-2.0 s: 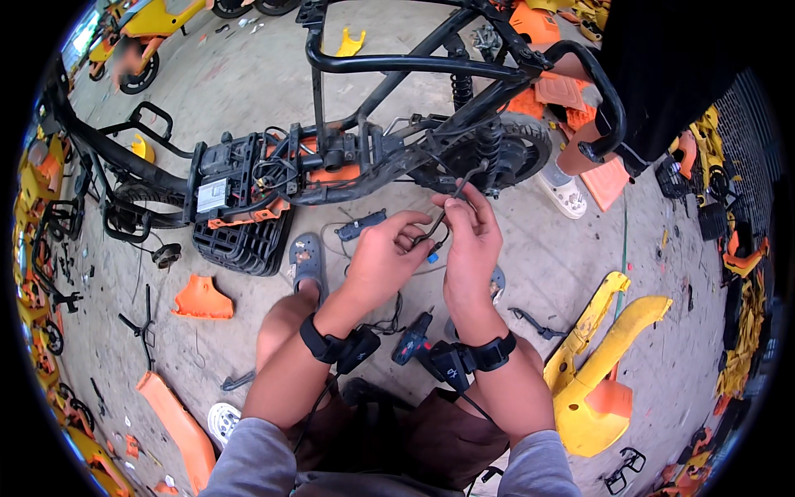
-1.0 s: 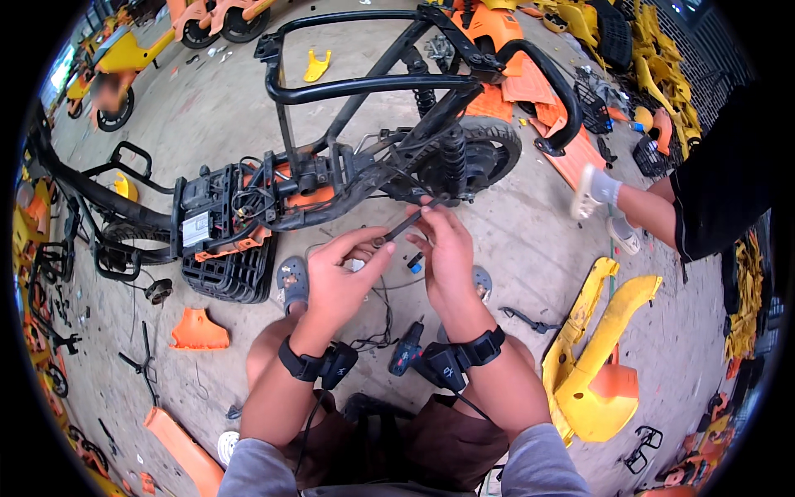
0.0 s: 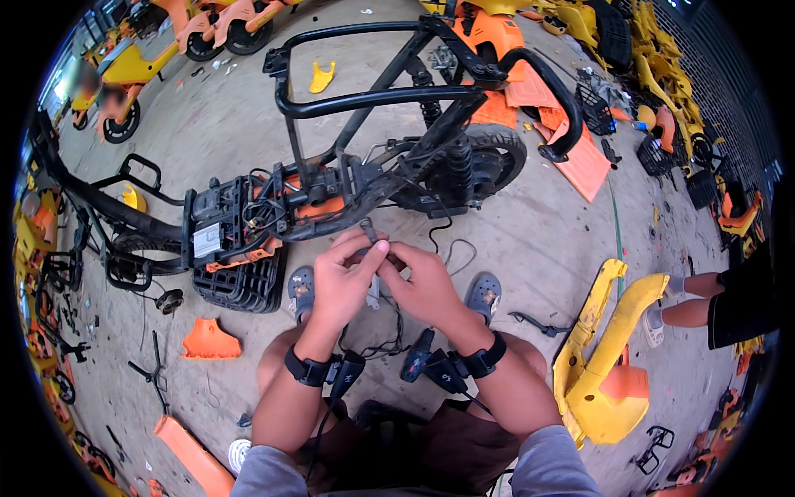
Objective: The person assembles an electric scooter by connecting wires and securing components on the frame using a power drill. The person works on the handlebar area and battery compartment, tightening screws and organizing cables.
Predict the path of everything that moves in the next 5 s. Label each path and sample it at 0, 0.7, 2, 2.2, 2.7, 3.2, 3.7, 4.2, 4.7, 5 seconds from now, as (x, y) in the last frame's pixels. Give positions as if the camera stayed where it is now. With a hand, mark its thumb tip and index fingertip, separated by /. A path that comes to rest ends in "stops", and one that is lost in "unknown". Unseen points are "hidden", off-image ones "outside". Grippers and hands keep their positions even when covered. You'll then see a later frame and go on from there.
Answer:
curved black grab handle: (562, 92) (540, 76) (535, 78) (533, 80) (534, 83) (532, 82) (532, 81) (528, 78) (530, 79) (533, 81)
left hand: (382, 244)/(382, 241) (375, 245)/(382, 238) (443, 69)/(432, 68) (447, 72)/(434, 74) (446, 72)/(423, 80) (444, 71)/(421, 78) (476, 163)/(459, 185) (441, 73)/(430, 67) (435, 73)/(432, 68) (427, 65)/(439, 58)
right hand: (381, 263)/(380, 254) (527, 78)/(542, 100) (529, 75)/(534, 93) (525, 78)/(533, 91) (527, 76)/(533, 95) (527, 76)/(534, 94) (526, 76)/(530, 92) stops

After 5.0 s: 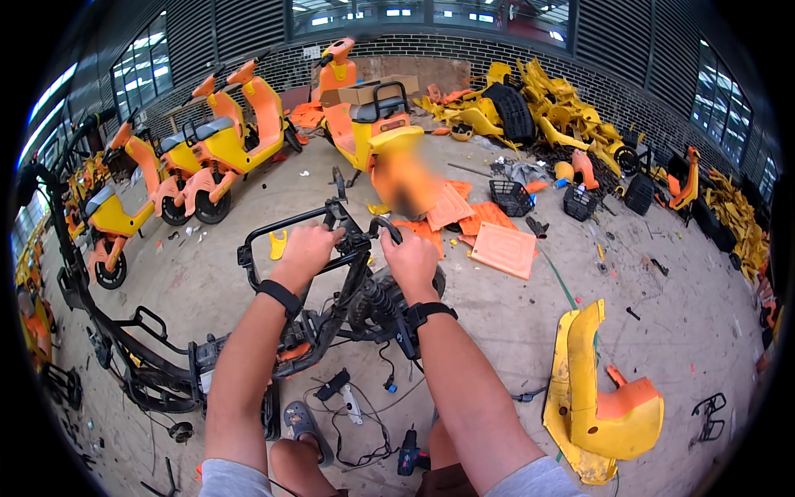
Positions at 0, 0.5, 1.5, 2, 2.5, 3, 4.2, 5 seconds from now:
slim metal hand tool: hidden hidden (332, 227) (342, 236) (337, 227) (340, 229) (338, 231) (349, 228)
left hand: (331, 243)/(338, 234) (344, 262)/(345, 241) (342, 235)/(337, 225) (353, 242)/(350, 236) (358, 240)/(350, 236) (356, 238)/(353, 234) (357, 240)/(353, 237) (369, 238)/(363, 234)

